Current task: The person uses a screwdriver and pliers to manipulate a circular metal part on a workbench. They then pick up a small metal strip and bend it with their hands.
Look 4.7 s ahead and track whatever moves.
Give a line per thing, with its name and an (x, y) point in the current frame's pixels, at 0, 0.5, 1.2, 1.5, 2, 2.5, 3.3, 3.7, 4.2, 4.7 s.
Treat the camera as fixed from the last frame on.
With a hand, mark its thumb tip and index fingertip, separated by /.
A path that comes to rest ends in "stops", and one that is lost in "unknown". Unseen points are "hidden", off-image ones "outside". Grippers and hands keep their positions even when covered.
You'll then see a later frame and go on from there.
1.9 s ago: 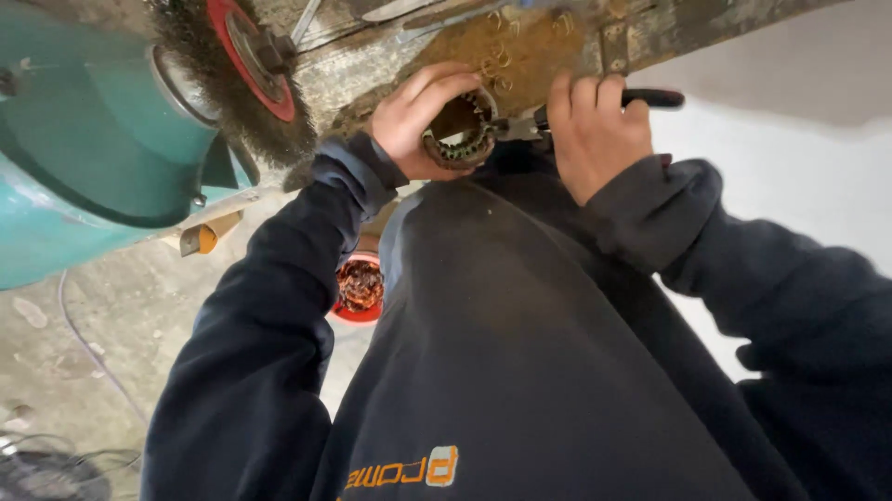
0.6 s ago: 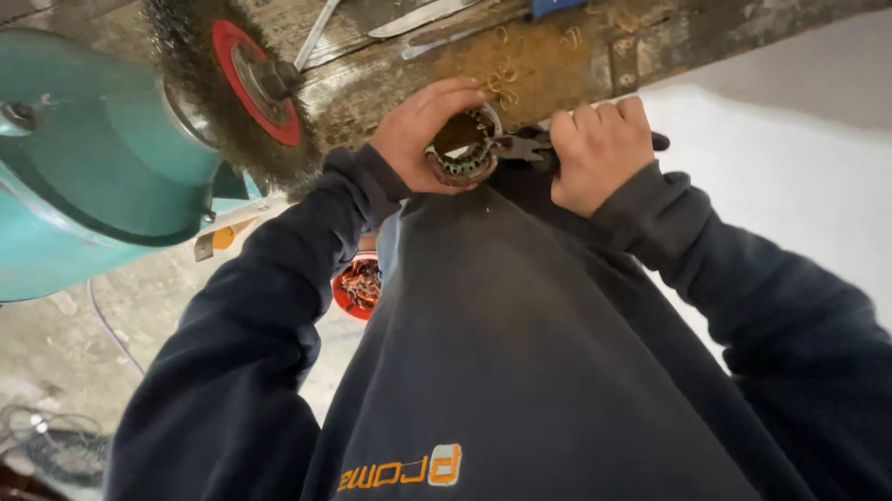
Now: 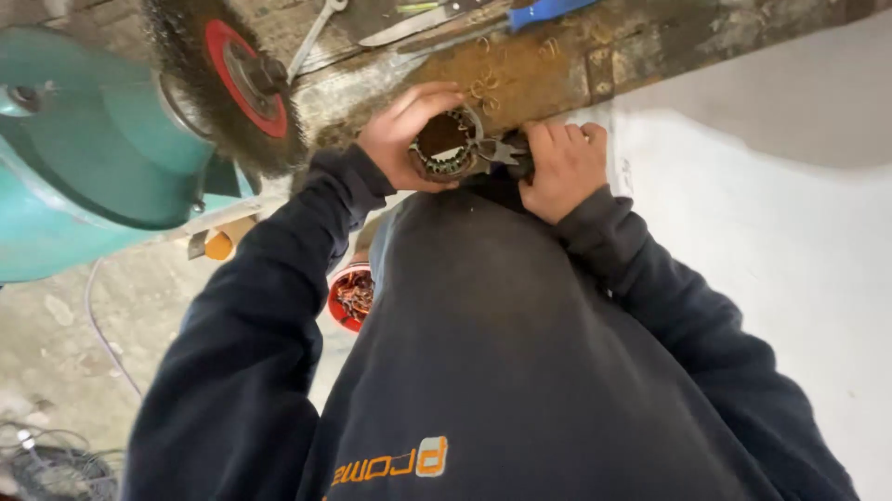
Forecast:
round metal motor stator: (445, 142) (441, 136) (439, 146) (428, 152) (427, 152) (423, 162) (423, 168) (424, 156) (427, 139) (435, 138)
red and black pliers: (520, 153) (617, 179) (530, 121) (496, 91) (499, 105) (499, 105) (499, 105) (505, 104) (510, 104) (544, 154)
left hand: (450, 184)/(459, 98) (453, 178)/(455, 94) (460, 178)/(443, 110) (450, 184)/(424, 119) (456, 185)/(398, 95) (452, 189)/(418, 110) (447, 197)/(425, 120) (447, 188)/(401, 99) (442, 189)/(403, 90) (442, 181)/(414, 91)
right hand: (512, 169)/(529, 141) (589, 223)/(577, 198) (550, 157)/(556, 103) (530, 113)/(527, 56) (452, 209)/(419, 98) (432, 198)/(370, 124) (444, 175)/(385, 146) (466, 179)/(397, 123) (526, 132)/(528, 67) (567, 181)/(560, 137)

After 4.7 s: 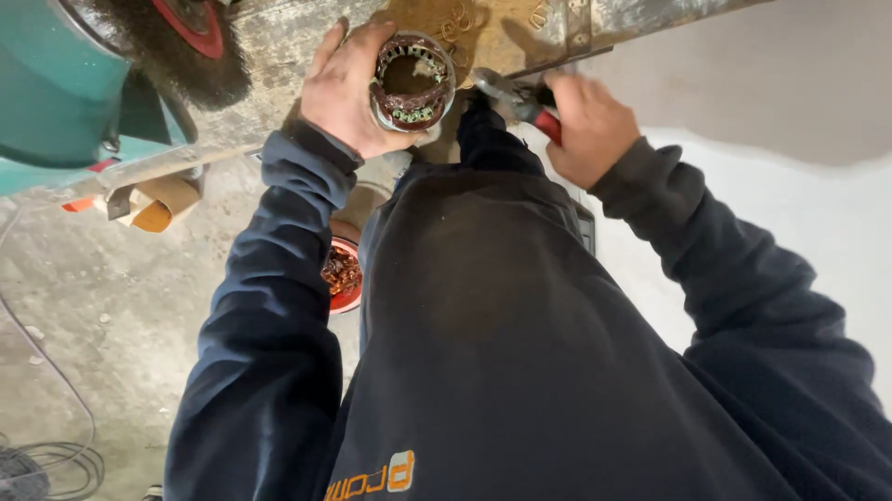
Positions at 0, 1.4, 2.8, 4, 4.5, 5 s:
round metal motor stator: (413, 84) (411, 91) (395, 93) (382, 81) (402, 86) (418, 148)
red and black pliers: (534, 106) (509, 105) (506, 115) (559, 165) (560, 190) (537, 178)
left hand: (420, 136)/(388, 24) (418, 139)/(393, 32) (402, 144)/(382, 33) (395, 143)/(366, 19) (409, 148)/(387, 23) (389, 134)/(409, 94)
right hand: (557, 139)/(551, 89) (543, 107)/(523, 50) (511, 132)/(515, 72) (517, 209)/(518, 157) (548, 233)/(525, 184) (570, 210)/(502, 210)

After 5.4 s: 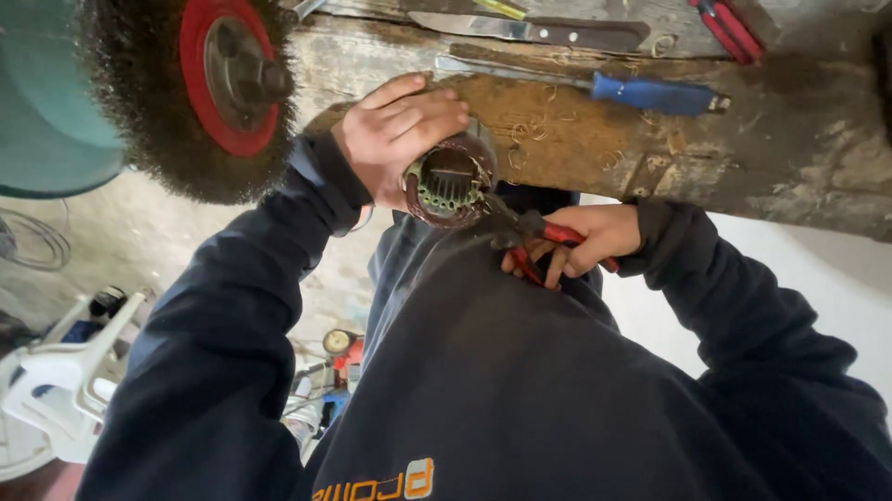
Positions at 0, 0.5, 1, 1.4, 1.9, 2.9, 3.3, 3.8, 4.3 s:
round metal motor stator: (450, 175) (456, 172) (460, 158) (465, 156) (468, 156) (461, 144) (452, 150) (463, 143) (482, 78)
red and black pliers: (537, 234) (541, 241) (528, 235) (528, 227) (519, 218) (447, 255) (504, 176) (609, 223) (568, 209)
left hand: (440, 201)/(464, 111) (440, 200)/(472, 103) (425, 198)/(477, 95) (450, 193)/(478, 91) (463, 190)/(477, 91) (447, 189)/(465, 77) (449, 202)/(466, 86) (451, 189)/(464, 76) (501, 137)/(460, 10)
right hand: (575, 276)/(513, 264) (573, 280)/(517, 260) (528, 283)/(519, 257) (527, 270)/(518, 245) (515, 247)/(526, 214) (435, 239)/(461, 224) (468, 185)/(512, 156) (568, 239)/(575, 199) (541, 253)/(559, 195)

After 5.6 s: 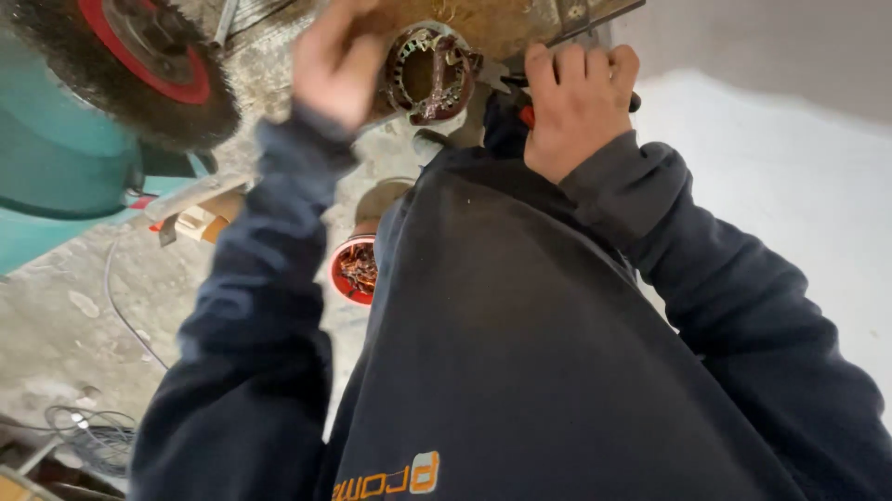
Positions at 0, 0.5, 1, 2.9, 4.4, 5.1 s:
round metal motor stator: (429, 74) (457, 77) (464, 68) (450, 93) (444, 109) (433, 114)
red and black pliers: (530, 88) (527, 85) (543, 67) (524, 82) (527, 82) (524, 103)
left hand: (371, 39)/(384, 4) outside outside outside (474, 10)/(460, 18) (468, 14)/(456, 17)
right hand: (545, 107)/(538, 55) (535, 115)/(535, 57) (566, 92)/(563, 23) (542, 89)/(541, 60) (534, 90)/(538, 51) (529, 103)/(525, 47)

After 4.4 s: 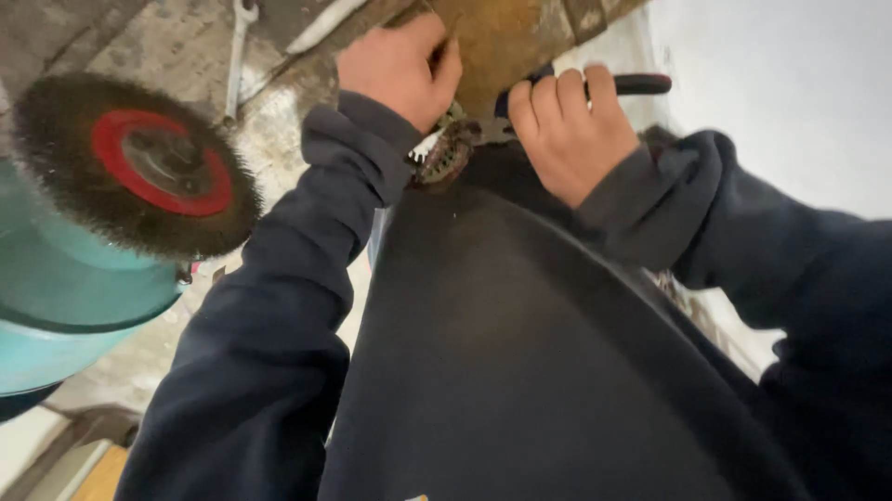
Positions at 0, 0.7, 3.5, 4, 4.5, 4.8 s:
round metal motor stator: (443, 147) (434, 154) hidden (410, 139) (408, 129) (411, 151)
red and black pliers: (523, 111) (513, 128) (497, 128) (491, 124) (485, 115) outside
right hand: (532, 118)/(529, 78) (528, 132)/(513, 81) (515, 141)/(504, 97) (514, 139)/(504, 91) (507, 141)/(490, 97) (571, 19)/outside

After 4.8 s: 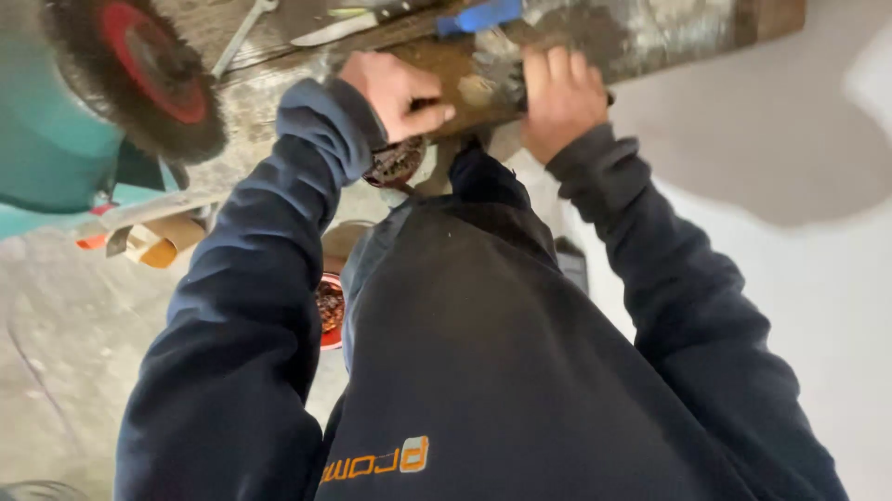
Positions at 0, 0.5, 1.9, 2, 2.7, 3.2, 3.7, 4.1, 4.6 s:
round metal motor stator: (396, 154) (399, 181) (403, 170) (390, 157) (404, 169) (396, 168) (407, 151) (407, 155) (424, 145)
red and black pliers: (519, 84) (538, 78) stops
copper wire strip with green insulation: hidden hidden (365, 176) (392, 169) (388, 161) (394, 167) (423, 145) (439, 144) (441, 151)
left hand: (449, 105)/(430, 95) (442, 140)/(414, 124) (418, 123)/(413, 119) (396, 125)/(407, 118) (419, 105)/(423, 115) (411, 101)/(418, 107) (402, 89)/(407, 104) (402, 91)/(412, 97) (415, 102)/(417, 107)
right hand: (537, 106)/(535, 58) (411, 208)/(377, 176) (401, 194)/(389, 149) (428, 184)/(417, 145) (387, 171)/(414, 163) (395, 178)/(421, 161) (420, 152)/(447, 150) (436, 143)/(470, 156) (427, 163)/(452, 155)

